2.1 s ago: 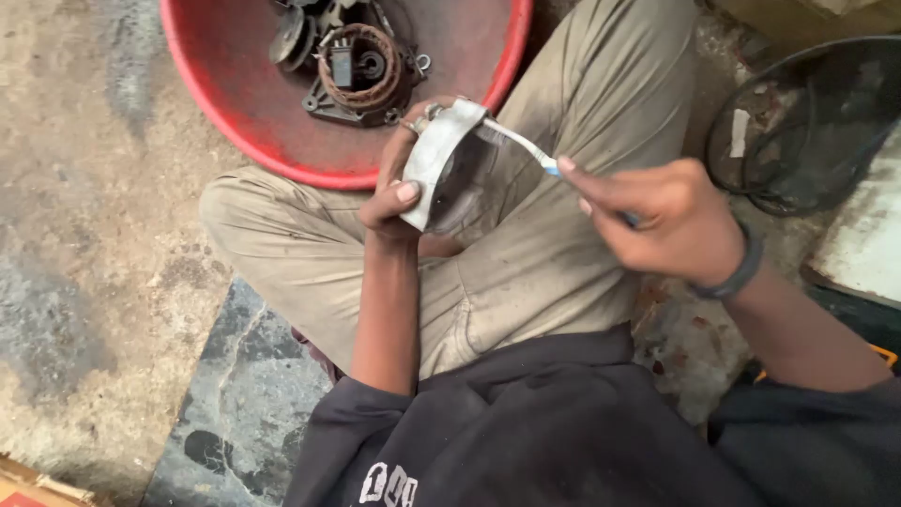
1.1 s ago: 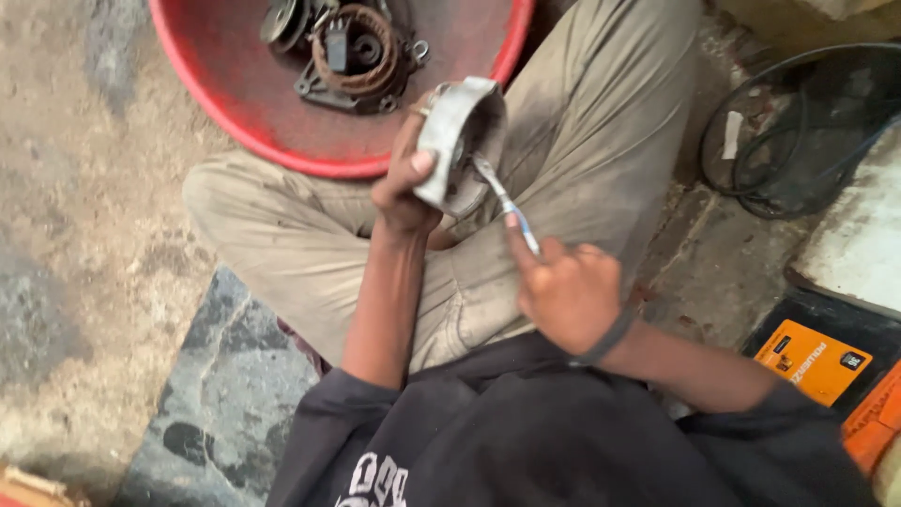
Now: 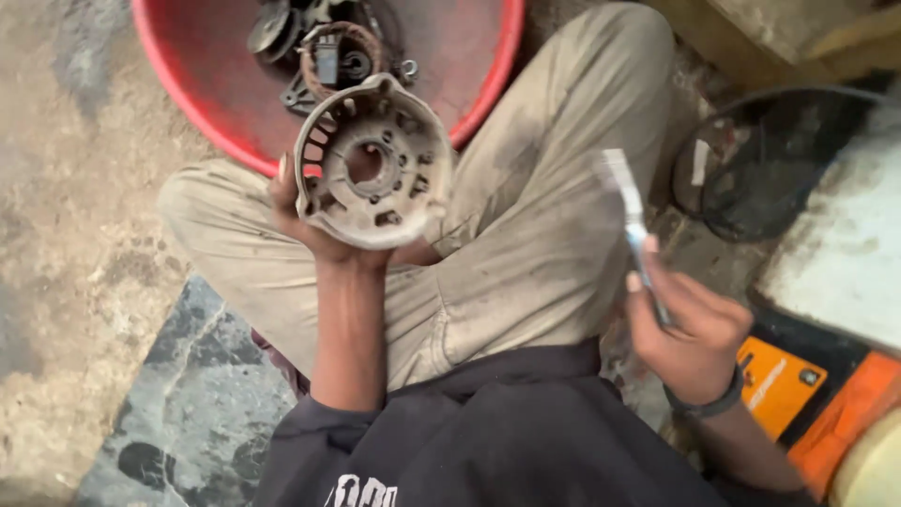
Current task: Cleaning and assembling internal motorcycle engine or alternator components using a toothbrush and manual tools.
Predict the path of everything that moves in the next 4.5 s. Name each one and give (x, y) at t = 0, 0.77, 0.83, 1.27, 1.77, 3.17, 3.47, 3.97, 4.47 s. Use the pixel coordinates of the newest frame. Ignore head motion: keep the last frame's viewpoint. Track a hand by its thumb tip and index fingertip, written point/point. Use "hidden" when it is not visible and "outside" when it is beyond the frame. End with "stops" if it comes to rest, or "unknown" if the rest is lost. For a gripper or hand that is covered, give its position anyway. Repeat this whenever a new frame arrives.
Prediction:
silver alternator end housing: (373, 165) (457, 270) (451, 250) (381, 425) (504, 379) (396, 214) (400, 211) (406, 192) (404, 204)
blue and white toothbrush: (633, 230) (609, 216) (611, 221) (637, 219) (629, 204) (429, 317) (431, 310) (445, 341) (469, 200)
left hand: (279, 163)/(350, 113) (216, 302)/(470, 142) (163, 287)/(448, 110) (298, 442)/(526, 334) (421, 450)/(572, 353) (369, 272)/(395, 131) (372, 261)/(397, 129) (370, 240)/(396, 116) (349, 239)/(398, 126)
right hand: (640, 277)/(650, 237) (577, 248)/(563, 219) (580, 259)/(590, 227) (605, 249)/(644, 215) (574, 257)/(611, 216) (469, 370)/(448, 315) (473, 368)/(448, 310) (501, 381)/(481, 327) (517, 225)/(491, 198)

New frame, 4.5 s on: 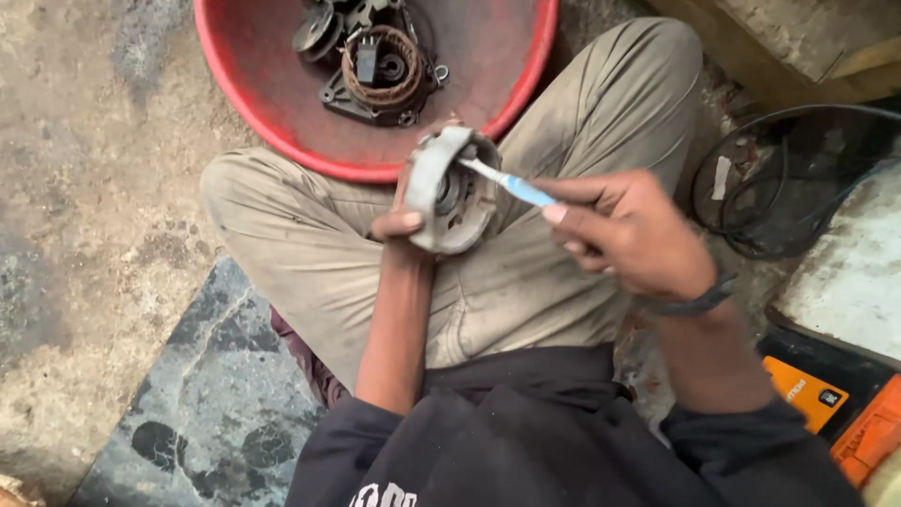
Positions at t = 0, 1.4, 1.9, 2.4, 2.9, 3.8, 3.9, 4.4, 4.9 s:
silver alternator end housing: (453, 190) (455, 261) (449, 354) (460, 261) (444, 179) (432, 198) (435, 195) (435, 200) (449, 205)
blue and white toothbrush: (515, 186) (689, 127) (658, 85) (668, 70) (518, 194) (502, 231) (519, 224) (483, 272) (494, 213)
left hand: (405, 218)/(450, 121) (411, 237)/(464, 123) (383, 252)/(474, 119) (353, 276)/(495, 159) (390, 185)/(439, 127) (397, 224)/(445, 137) (394, 216)/(437, 133) (389, 219)/(443, 146) (404, 200)/(456, 156)
right hand: (561, 208)/(534, 186) (731, 169)/(716, 143) (656, 133)/(655, 107) (659, 127)/(656, 97) (574, 199)/(545, 178) (560, 260)/(517, 223) (579, 251)/(532, 209) (525, 309)/(499, 270) (550, 241)/(500, 187)

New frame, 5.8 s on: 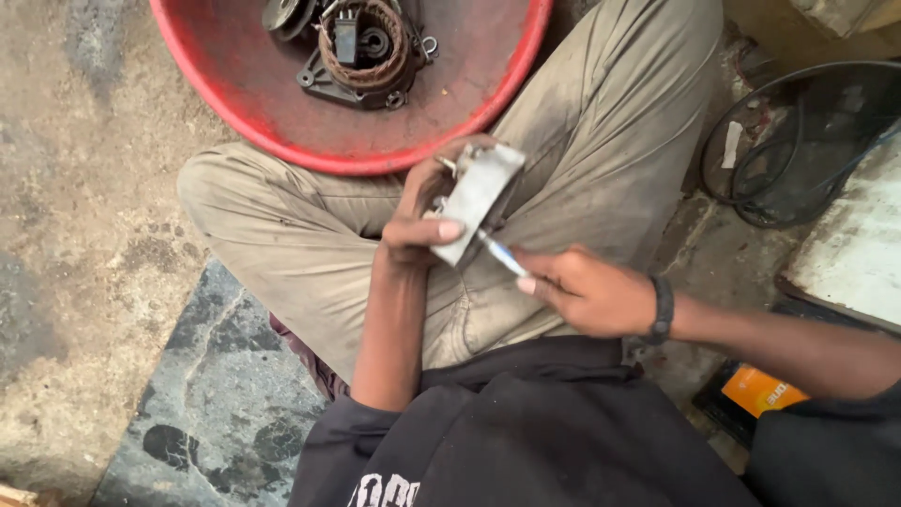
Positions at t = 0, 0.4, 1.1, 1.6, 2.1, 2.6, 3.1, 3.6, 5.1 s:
silver alternator end housing: (479, 203) (489, 258) (511, 223) (509, 213) (401, 227) (478, 374) (501, 253) (488, 235) (458, 320)
blue and white toothbrush: (501, 255) (544, 312) (572, 201) (535, 253) (710, 220) (672, 207) (613, 160) (620, 163) (613, 260)
left hand: (442, 231)/(487, 147) (437, 311)/(525, 210) (470, 169)/(508, 171) (464, 205)/(503, 169) (339, 200)/(471, 141) (426, 367)/(476, 288) (546, 295)/(487, 172) (466, 275)/(425, 218) (467, 219)/(459, 237)
right hand: (532, 284)/(508, 258) (539, 345)/(504, 344) (633, 178)/(584, 153) (580, 272)/(554, 253) (681, 265)/(653, 292) (619, 263)/(607, 269) (586, 232)/(569, 203) (602, 204)/(543, 196) (547, 318)/(528, 320)

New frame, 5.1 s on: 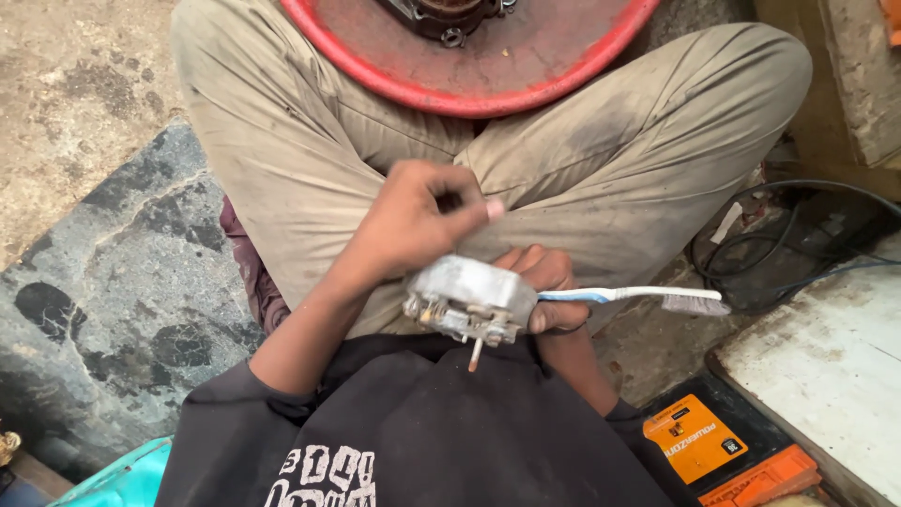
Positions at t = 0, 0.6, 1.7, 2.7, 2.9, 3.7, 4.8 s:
silver alternator end housing: (470, 300) (517, 230) (656, 342) (650, 350) stops
blue and white toothbrush: (619, 294) (637, 199) (702, 396) (709, 179) (617, 44) (595, 48) (580, 42)
dark housing with copper stator coil: (448, 14) (448, 14) outside (508, 28) (511, 47) (509, 55) (491, 60)
small black regulator brush holder: hidden hidden hidden outside (478, 53) (480, 35) (461, 12)
left hand: (495, 202)/(473, 216) (398, 118)/(385, 151) outside (517, 74)/(528, 49) (494, 121)/(517, 95) (481, 57)/(472, 13) (463, 12)/outside
right hand: (538, 327)/(510, 322) (606, 226)/(556, 202) (692, 368)/(685, 336) (662, 170)/(630, 133) (562, 62)/(557, 43) (520, 81)/(533, 71) (505, 83)/(523, 68)

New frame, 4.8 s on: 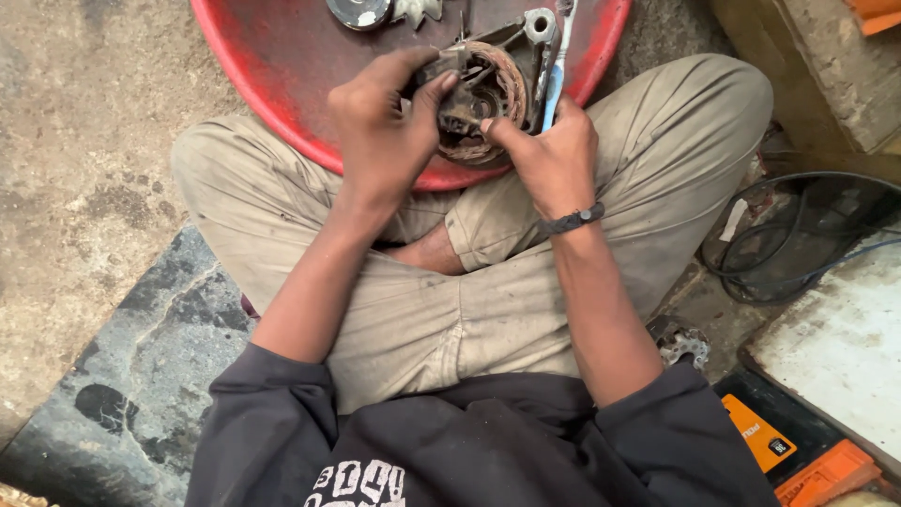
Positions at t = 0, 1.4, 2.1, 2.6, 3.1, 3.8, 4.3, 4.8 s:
blue and white toothbrush: (558, 70) (545, 76) (551, 70) (538, 58) (527, 57) (603, 69) (567, 78) (548, 60)
dark housing with copper stator coil: (476, 101) (466, 107) (478, 103) (469, 97) (465, 93) (415, 83) (431, 67) (453, 93)
left hand: (441, 69)/(430, 51) (449, 139)/(433, 108) (477, 146)/(467, 131) (484, 111)/(469, 118) (470, 84)/(453, 120) (327, 79)/(383, 35) (453, 116)/(403, 14) (489, 134)/(427, 14)
right hand: (492, 121)/(508, 102) (479, 133)/(502, 100) (491, 132)/(496, 100) (484, 114)/(504, 99) (472, 111)/(481, 90) (557, 137)/(538, 85) (526, 126)/(526, 72) (512, 88)/(507, 72)

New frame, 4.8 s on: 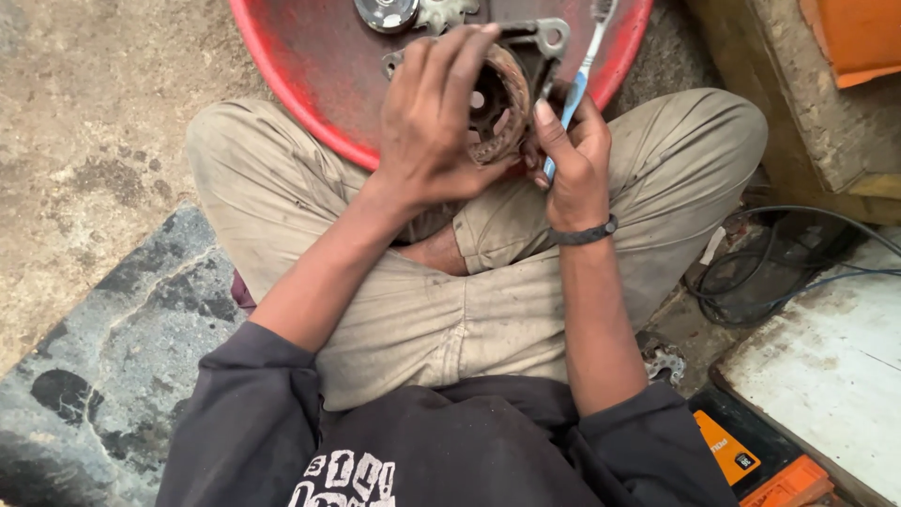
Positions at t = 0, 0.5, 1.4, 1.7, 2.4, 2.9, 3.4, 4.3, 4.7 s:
blue and white toothbrush: (580, 82) (633, 99) (671, 97) (645, 100) (591, 126) (612, 124) (613, 121) (637, 101) (632, 123)
dark housing with copper stator coil: (486, 101) (508, 124) (531, 120) (516, 120) (485, 130) (491, 133) (490, 127) (511, 105) (483, 130)
left hand: (515, 145)/(479, 21) (537, 191)/(480, 49) (478, 84)/(488, 39) (479, 91)/(476, 73) (473, 140)/(475, 128) (455, 163)/(455, 152) (457, 144)/(451, 132) (410, 58)/(413, 61) (413, 45)/(482, 76)
right hand: (544, 104)/(537, 88) (567, 112)/(596, 92) (627, 110)/(595, 146) (594, 109)/(576, 126) (535, 122)/(559, 91) (549, 124)/(577, 86) (539, 124)/(568, 83) (589, 108)/(582, 109) (566, 138)/(575, 111)

